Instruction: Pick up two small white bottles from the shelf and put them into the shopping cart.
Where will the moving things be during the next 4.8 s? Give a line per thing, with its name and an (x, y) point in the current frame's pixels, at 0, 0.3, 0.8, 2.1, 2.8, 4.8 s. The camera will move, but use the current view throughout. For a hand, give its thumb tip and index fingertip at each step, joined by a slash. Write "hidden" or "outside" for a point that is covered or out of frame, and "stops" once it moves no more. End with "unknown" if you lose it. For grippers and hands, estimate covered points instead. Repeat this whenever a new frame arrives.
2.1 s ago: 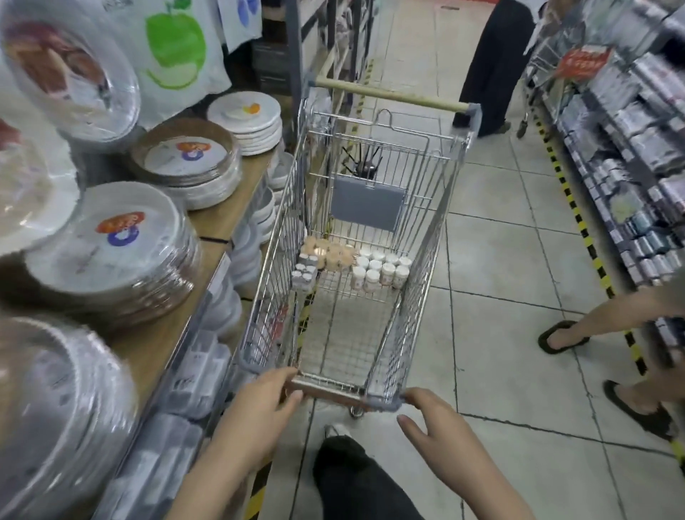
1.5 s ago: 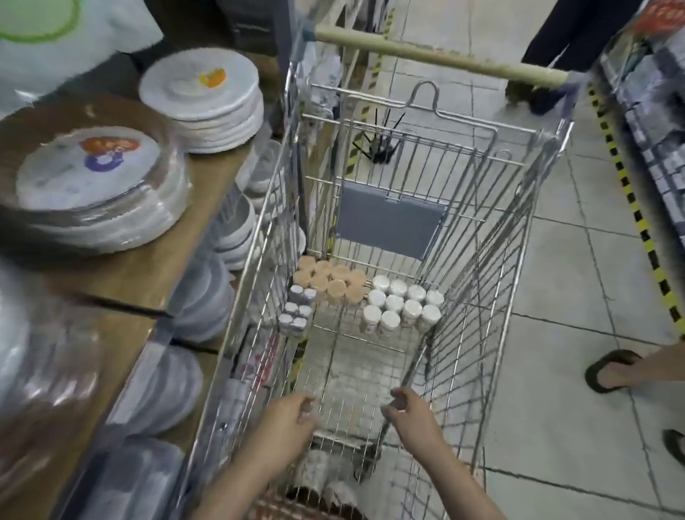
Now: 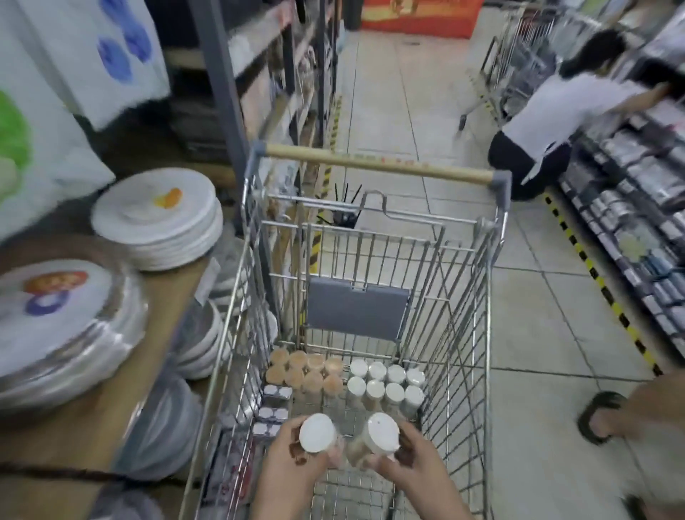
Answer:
white-capped toothpick bottle: (321, 440) outside hidden hidden hidden hidden
white-capped toothpick bottle: (376, 440) outside hidden hidden hidden hidden
left hand: (338, 468)/(319, 424) outside unknown
right hand: (366, 475)/(372, 432) outside unknown

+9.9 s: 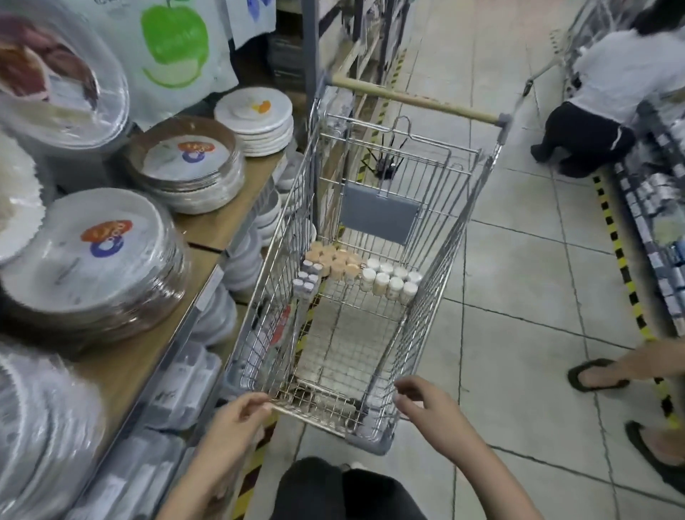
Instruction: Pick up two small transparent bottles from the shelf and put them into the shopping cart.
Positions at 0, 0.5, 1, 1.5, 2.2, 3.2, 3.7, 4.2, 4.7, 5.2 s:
clear flat toothpick box: (303, 288) (303, 288) (303, 288) (307, 294) (314, 285) outside hidden hidden hidden hidden
clear flat toothpick box: (307, 278) (307, 278) (307, 278) (306, 280) (347, 273) (312, 451) outside hidden hidden hidden
left hand: (271, 411)/(275, 402) (301, 299)/(303, 296) (302, 290)/(301, 277) (292, 297)/(297, 276) (315, 282)/(308, 277) outside unknown
right hand: (392, 398)/(390, 388) (353, 314)/(353, 310) (322, 286)/(324, 279) (314, 284)/(312, 270) (348, 281)/(349, 267) (312, 448)/(307, 442) unknown

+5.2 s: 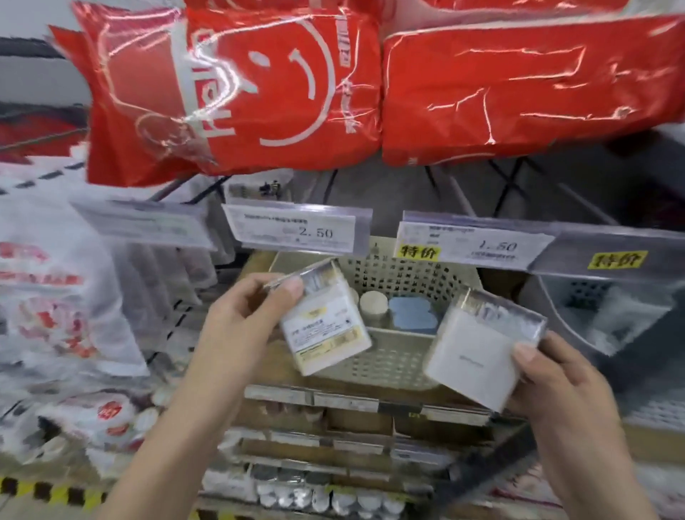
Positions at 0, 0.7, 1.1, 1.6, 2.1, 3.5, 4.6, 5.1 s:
clear flat toothpick box: (321, 317) (388, 315) (400, 330) (398, 333) (399, 329) (411, 320) (437, 325) hidden
clear flat toothpick box: (484, 348) (464, 300) (439, 297) (430, 303) (412, 336) (412, 338) hidden hidden
left hand: (302, 285)/(307, 289) (399, 317)/(392, 300) (394, 336)/(391, 320) (399, 334)/(388, 322) (383, 320)/(394, 322) (385, 337)/(392, 336) (545, 449)/(560, 420) outside
right hand: (505, 350)/(492, 333) (491, 288)/(500, 263) (456, 297)/(462, 260) (441, 304)/(442, 275) (429, 334)/(417, 325) (429, 327)/(428, 319) outside/(651, 500) outside

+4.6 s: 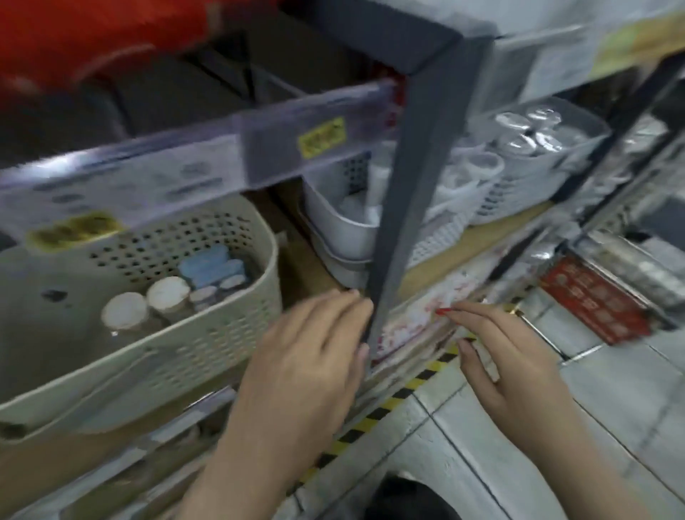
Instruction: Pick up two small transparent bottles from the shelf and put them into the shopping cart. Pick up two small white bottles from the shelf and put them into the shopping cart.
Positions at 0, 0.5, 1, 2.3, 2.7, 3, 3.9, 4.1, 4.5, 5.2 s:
white-capped toothpick bottle: hidden hidden (639, 276) (639, 276) (639, 276) (641, 276) (644, 271) (670, 245) outside outside
white-capped toothpick bottle: hidden hidden (651, 285) (651, 285) (651, 285) (653, 285) (658, 283) outside outside outside
left hand: (362, 344)/(366, 307) (594, 364)/(593, 343) (602, 319)/(602, 315) (660, 252)/(664, 253) (643, 268)/(643, 265) (651, 273)/(652, 269) (659, 267)/(660, 259) outside outside outside
right hand: (459, 340)/(442, 317) outside/(672, 408) outside outside (662, 274)/(670, 275) (659, 274)/(667, 276) (664, 274)/(676, 269) outside outside outside

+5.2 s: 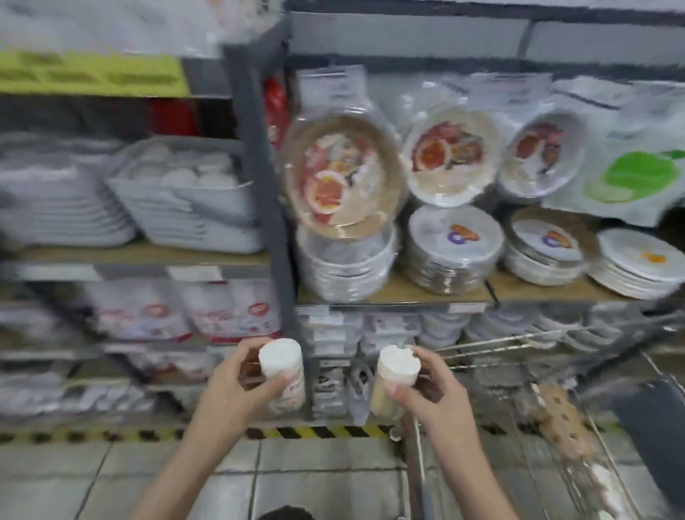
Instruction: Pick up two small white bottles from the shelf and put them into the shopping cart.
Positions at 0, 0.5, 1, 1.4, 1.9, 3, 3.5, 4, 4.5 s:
white-capped toothpick bottle: (283, 374) outside outside outside outside outside outside outside outside
white-capped toothpick bottle: (393, 382) (72, 443) outside outside outside outside outside outside outside
left hand: (294, 383)/(286, 348) outside outside outside outside outside outside outside outside
right hand: (382, 392)/(399, 355) (52, 459)/(53, 415) outside outside outside outside outside outside outside

